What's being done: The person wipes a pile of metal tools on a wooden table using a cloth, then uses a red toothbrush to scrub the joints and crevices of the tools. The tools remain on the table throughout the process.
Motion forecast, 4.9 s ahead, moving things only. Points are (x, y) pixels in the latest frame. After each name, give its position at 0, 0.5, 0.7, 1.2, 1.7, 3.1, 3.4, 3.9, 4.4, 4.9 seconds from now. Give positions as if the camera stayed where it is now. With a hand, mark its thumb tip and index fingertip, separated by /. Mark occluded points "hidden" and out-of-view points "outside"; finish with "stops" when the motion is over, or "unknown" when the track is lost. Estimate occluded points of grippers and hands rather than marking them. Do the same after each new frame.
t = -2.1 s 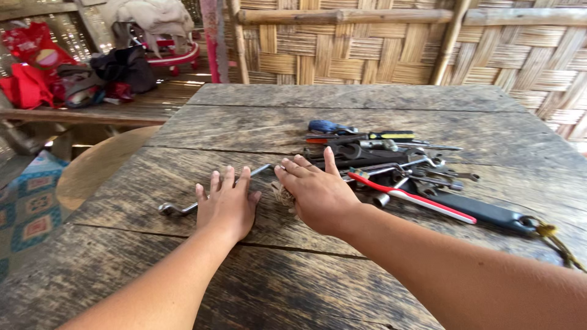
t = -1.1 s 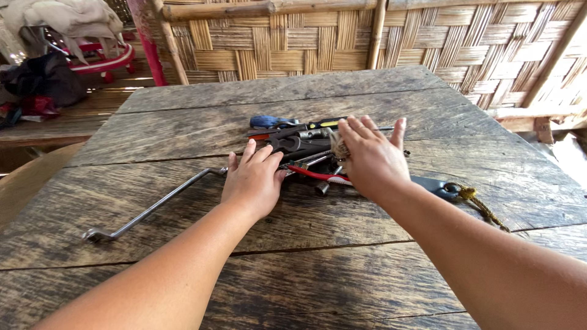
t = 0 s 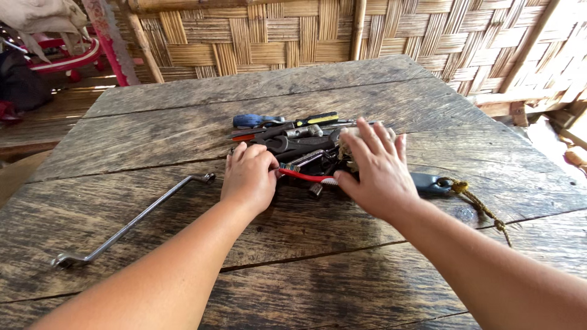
red and white toothbrush: (330, 181) (346, 181) (348, 172) (344, 143) (361, 130) (334, 82) (333, 75) (330, 87) (327, 91) (332, 85)
chrome offset ring wrench: (298, 160) (306, 159) (299, 157) (288, 141) (287, 157) (256, 153) stops
dirty beige cloth: (361, 142) (366, 167) stops
left hand: (276, 173)/(276, 169) (279, 170)/(275, 168) (269, 161)/(267, 160) (279, 145)/(285, 144) (293, 124)/(289, 125) (281, 126)/(268, 78) (280, 124)/(268, 76) (280, 126)/(268, 78) (277, 127)/(264, 81) (276, 125)/(264, 81)
right hand: (335, 174)/(347, 130) (347, 188)/(351, 178) (348, 177)/(352, 170) (345, 146)/(350, 135) (354, 135)/(361, 124) (319, 92)/(317, 77) (312, 85)/(303, 76) (311, 88)/(312, 88) (308, 95)/(310, 95) (305, 93)/(308, 88)

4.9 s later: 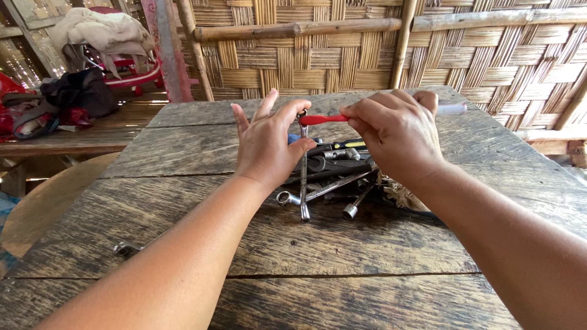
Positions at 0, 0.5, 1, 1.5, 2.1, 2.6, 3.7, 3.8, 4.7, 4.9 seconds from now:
red and white toothbrush: (381, 115) (381, 103) (381, 107) (374, 109) (371, 127) (375, 120) (380, 108) (380, 110) (362, 122) (368, 118)
left hand: (316, 145)/(309, 105) (318, 147)/(311, 107) (315, 144)/(309, 104) (316, 145)/(309, 102) (314, 143)/(305, 104) (310, 146)/(304, 108) (308, 141)/(301, 108) stops
right hand: (347, 118)/(349, 114) (344, 109)/(349, 105) (347, 110)/(346, 105) (340, 113)/(342, 110) (340, 125)/(339, 118) (341, 125)/(347, 125) (330, 114)/(345, 122) (331, 113)/(345, 122) (328, 117)/(332, 133) (324, 117)/(336, 121)

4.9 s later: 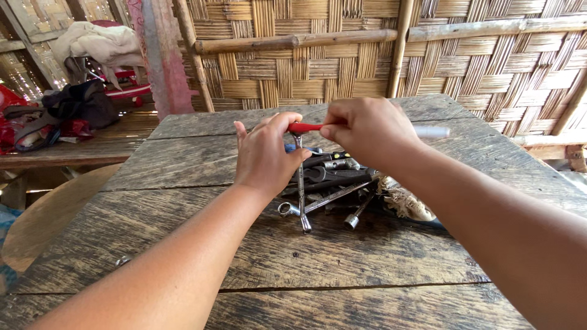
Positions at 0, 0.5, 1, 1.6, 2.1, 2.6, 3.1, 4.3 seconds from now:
red and white toothbrush: (367, 130) (372, 139) (368, 147) (361, 151) (362, 147) (358, 189) (336, 182) (342, 190)
chrome offset ring wrench: (301, 180) (303, 177) (301, 180) (297, 182) (296, 182) (287, 186) (287, 166) (325, 144)
left hand: (308, 152)/(297, 121) (314, 153)/(302, 116) (310, 151)/(300, 117) (303, 156)/(294, 123) (303, 159)/(290, 124) (286, 158)/(269, 135) (279, 157)/(252, 146) (291, 156)/(291, 153)
right hand: (323, 130)/(335, 133) (333, 140)/(346, 139) (328, 134)/(336, 139) (324, 147)/(339, 152) (321, 148)/(334, 151) (327, 169)/(326, 180) (304, 184)/(310, 188) (315, 179)/(302, 141)

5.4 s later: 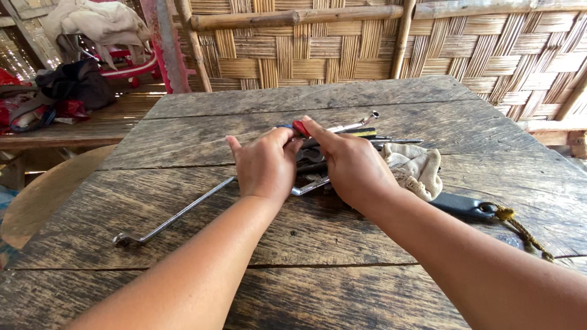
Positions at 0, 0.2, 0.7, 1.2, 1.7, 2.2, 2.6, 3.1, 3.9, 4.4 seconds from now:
red and white toothbrush: (342, 163) (344, 169) (366, 164) (360, 155) (341, 165) (344, 165) (341, 165) (355, 163) (384, 131) (367, 142)
chrome offset ring wrench: (328, 131) (322, 129) (312, 133) (316, 125) (314, 128) (317, 125) (317, 127) (312, 133) (318, 141) (324, 138)
left hand: (298, 139)/(297, 140) (291, 138)/(293, 139) (287, 140)/(286, 139) (285, 141)/(282, 136) (297, 148)/(291, 135) (284, 144)/(290, 144) (286, 145)/(287, 143) (288, 152)/(288, 144) (298, 153)/(300, 143) (299, 148)/(300, 142)
right hand: (327, 149)/(306, 116) (336, 159)/(306, 123) (351, 155)/(329, 124) (335, 129)/(325, 102) (322, 132)/(311, 113) (339, 151)/(306, 121) (325, 157)/(308, 130) (332, 152)/(308, 128) (346, 134)/(323, 126) (342, 147)/(317, 136)

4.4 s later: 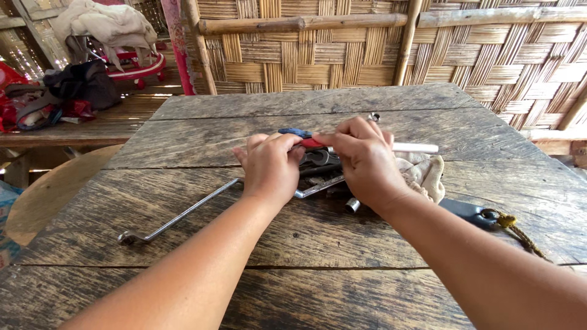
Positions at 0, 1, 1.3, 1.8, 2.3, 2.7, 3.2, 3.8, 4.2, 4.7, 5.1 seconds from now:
red and white toothbrush: (369, 146) (392, 147) (366, 152) (391, 156) (380, 161) (370, 160) (384, 153) (369, 163) (374, 162) (374, 163) (382, 159)
right hand: (344, 150)/(320, 140) (358, 143)/(337, 133) (340, 151)/(316, 142) (364, 148)/(342, 135) (356, 144)/(339, 131) (344, 149)/(321, 136) (354, 135)/(335, 121) (343, 148)/(319, 138) (346, 147)/(328, 133) (347, 149)/(324, 135) (353, 144)/(332, 135)

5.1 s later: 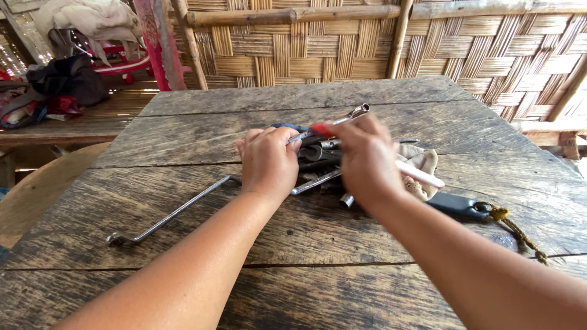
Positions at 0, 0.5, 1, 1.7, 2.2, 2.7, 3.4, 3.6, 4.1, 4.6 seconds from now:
red and white toothbrush: (376, 155) (364, 159) (374, 155) (361, 159) (357, 163) (391, 152) (380, 147) (376, 152) (369, 157) (364, 162)
chrome offset ring wrench: (322, 127) (320, 126) (313, 126) (307, 128) (314, 128) (307, 131) (322, 135) (320, 135) (314, 138) (312, 143)
left hand: (297, 141)/(298, 140) (295, 141)/(297, 139) (292, 140)/(291, 138) (292, 143)/(291, 139) (290, 143)/(289, 140) (290, 142)/(288, 142) (291, 144)/(294, 156) (294, 144)/(296, 151) (290, 158)/(287, 151) (293, 153)/(288, 149)
right hand: (347, 140)/(325, 131) (332, 145)/(311, 135) (347, 136)/(333, 117) (336, 145)/(311, 129) (332, 148)/(306, 135) (357, 131)/(344, 117) (358, 122)/(350, 105) (353, 127)/(347, 111) (348, 128)/(341, 116) (340, 143)/(334, 115)

